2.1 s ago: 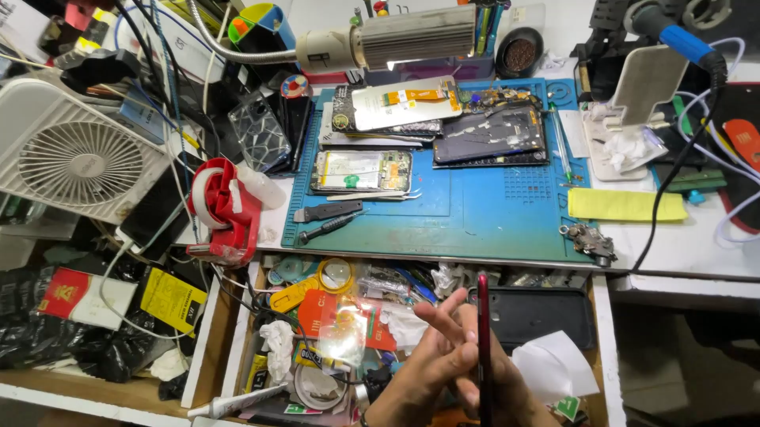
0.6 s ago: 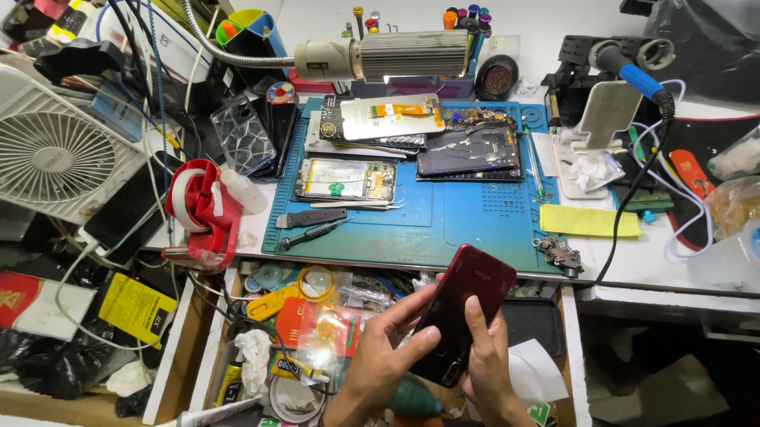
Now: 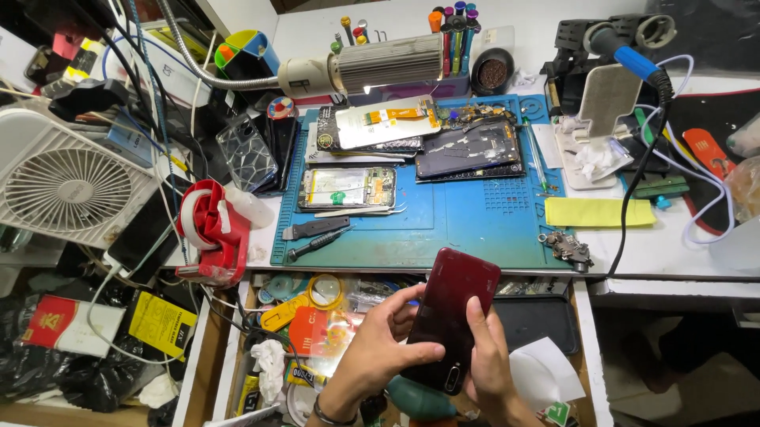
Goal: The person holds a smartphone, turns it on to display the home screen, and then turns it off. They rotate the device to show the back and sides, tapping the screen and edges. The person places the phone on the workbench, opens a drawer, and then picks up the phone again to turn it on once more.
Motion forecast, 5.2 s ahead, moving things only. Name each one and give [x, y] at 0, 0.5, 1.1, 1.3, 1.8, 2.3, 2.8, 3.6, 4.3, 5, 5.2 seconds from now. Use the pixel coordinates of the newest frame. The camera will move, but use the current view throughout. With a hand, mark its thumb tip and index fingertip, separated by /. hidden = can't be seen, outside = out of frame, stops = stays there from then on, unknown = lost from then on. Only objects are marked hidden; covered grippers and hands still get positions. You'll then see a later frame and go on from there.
dark red smartphone: [450, 320] [416, 314] [424, 307] [415, 315] [405, 333] [412, 325] [428, 305] [423, 306] [441, 290] stops
left hand: [444, 352]/[432, 289] [393, 324]/[402, 294] [377, 317]/[376, 283] [368, 291]/[406, 288] [345, 287]/[426, 264] [325, 293]/[403, 250] [438, 349]/[381, 256] [398, 289]/[390, 256] [424, 335]/[393, 266] [433, 352]/[407, 273] [425, 356]/[407, 275]
right hand: [475, 299]/[449, 288] [492, 293]/[403, 294] [432, 334]/[410, 304] [426, 343]/[406, 308] [424, 354]/[398, 315] [429, 350]/[410, 291] [469, 306]/[411, 302] [460, 310]/[415, 300] [477, 300]/[426, 293] [480, 296]/[428, 287] [478, 296]/[430, 284]

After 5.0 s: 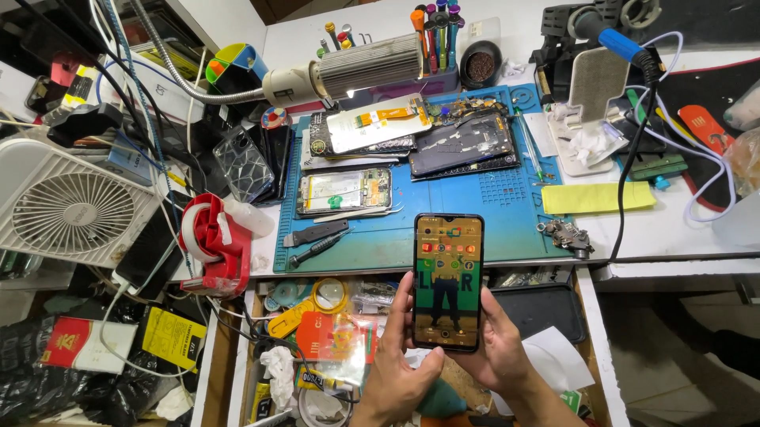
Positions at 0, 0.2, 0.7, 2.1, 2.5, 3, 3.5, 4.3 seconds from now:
dark red smartphone: [448, 282] [447, 282] [448, 280] [440, 284] [439, 285] [439, 285] [444, 281] [426, 303]
left hand: [439, 348]/[408, 271] [431, 353]/[408, 273] [420, 353]/[410, 275] [446, 337]/[402, 262] [424, 351]/[404, 266] [416, 300]/[398, 258] [449, 316]/[405, 265] [385, 246]/[397, 235]
right hand: [483, 290]/[431, 284] [482, 289]/[434, 281] [485, 286]/[433, 275] [476, 293]/[431, 283] [477, 291]/[430, 286] [475, 293]/[433, 286] [479, 291]/[436, 282] [459, 303]/[411, 302]

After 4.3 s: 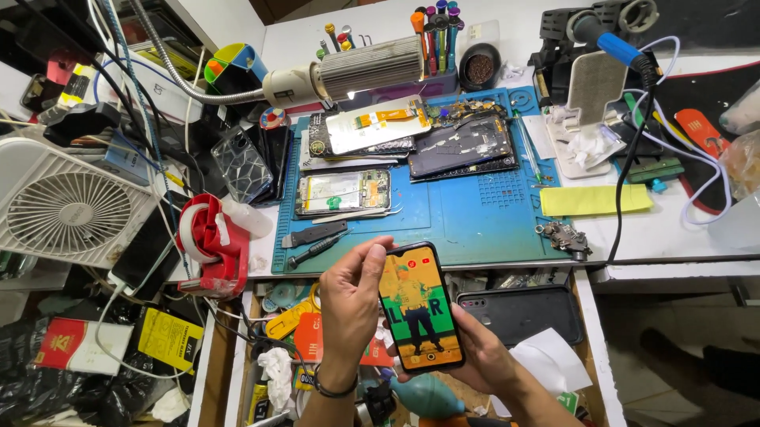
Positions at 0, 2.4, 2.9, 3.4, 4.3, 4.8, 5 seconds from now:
dark red smartphone: [422, 307] [441, 278] [474, 261] [478, 270] [480, 266] [500, 266] [505, 265]
left hand: [380, 250]/[393, 239] [384, 278]/[414, 247] [473, 334]/[429, 250] [453, 322]/[453, 311] [420, 307]/[414, 317] [445, 304]/[446, 259] [461, 315]/[445, 262]

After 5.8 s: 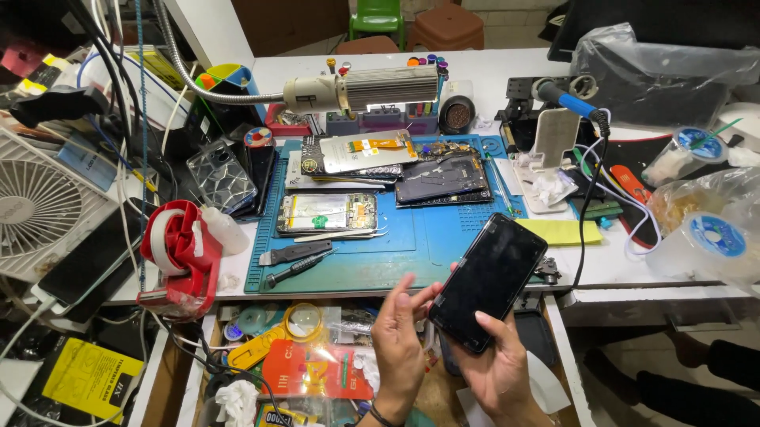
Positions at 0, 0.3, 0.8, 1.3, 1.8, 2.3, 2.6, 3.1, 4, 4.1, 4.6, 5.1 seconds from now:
dark red smartphone: [488, 282] [455, 292] [417, 323] [418, 319] [417, 320] [426, 313] [415, 324] [447, 296] [431, 312] [427, 313] [434, 334] [438, 345]
left hand: [404, 296]/[408, 275] [378, 292]/[371, 252] [369, 283]/[432, 295] [401, 293]/[386, 258] [401, 291]/[386, 258] [435, 312]/[384, 244] [349, 276]/[335, 242] [424, 317]/[426, 289] [358, 277]/[339, 247] [392, 281]/[395, 257] [428, 310]/[426, 267] [435, 317]/[444, 291]
right hand: [475, 313]/[472, 267] [457, 332]/[440, 282] [436, 356]/[414, 304] [449, 312]/[402, 310] [448, 312]/[403, 310] [459, 309]/[413, 311] [445, 311]/[390, 320] [478, 290]/[429, 297] [464, 304]/[404, 307] [460, 308]/[408, 308] [465, 301]/[457, 275] [443, 315]/[455, 284]

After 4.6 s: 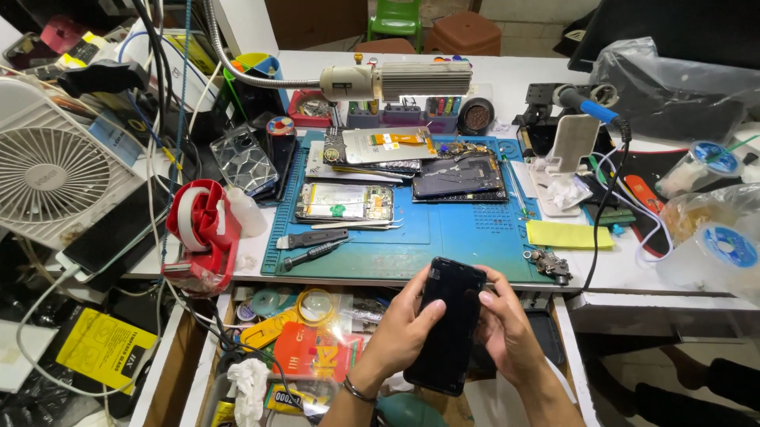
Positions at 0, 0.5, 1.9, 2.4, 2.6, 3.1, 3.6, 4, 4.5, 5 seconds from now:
dark red smartphone: [445, 325] [448, 336] [446, 340] [445, 342] [445, 341] [443, 341] [441, 342] [441, 342] [448, 339] [448, 340]
left hand: [442, 300]/[441, 259] [448, 308]/[457, 284] [446, 306]/[455, 293] [446, 304]/[454, 295] [445, 305]/[455, 294] [443, 308]/[452, 297] [442, 307]/[450, 297] [443, 305]/[451, 295] [443, 315]/[461, 288] [446, 314]/[461, 291]
right hand: [478, 295]/[469, 270] [453, 307]/[466, 279] [450, 308]/[464, 283] [451, 306]/[465, 285] [451, 305]/[465, 285] [451, 308]/[462, 284] [450, 308]/[460, 285] [451, 308]/[460, 285] [452, 307]/[469, 284] [453, 307]/[468, 286]

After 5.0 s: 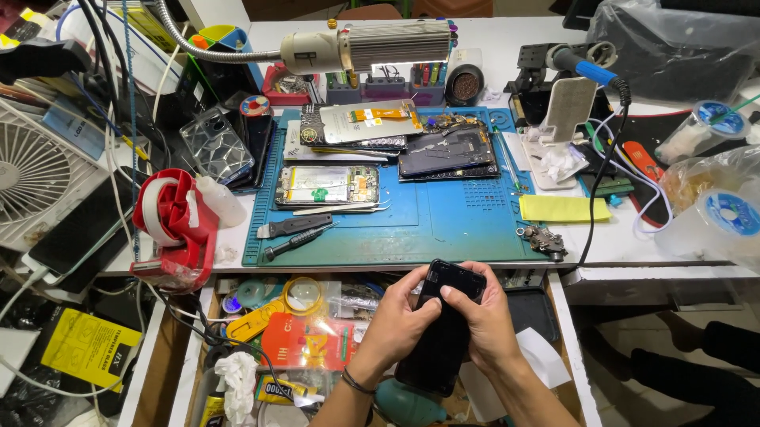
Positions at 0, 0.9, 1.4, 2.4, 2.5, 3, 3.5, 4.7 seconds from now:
left hand: [437, 301]/[453, 276] [434, 293]/[445, 277] [432, 293]/[441, 280] [435, 303]/[451, 279] [435, 303]/[452, 277] [437, 302]/[452, 278] [428, 277]/[435, 288] [433, 296]/[450, 283]
right hand: [445, 292]/[460, 269] [451, 292]/[451, 266] [447, 293]/[448, 266] [443, 293]/[458, 270] [446, 295]/[459, 269] [445, 295]/[459, 271] [447, 302]/[445, 268] [442, 295]/[455, 269]

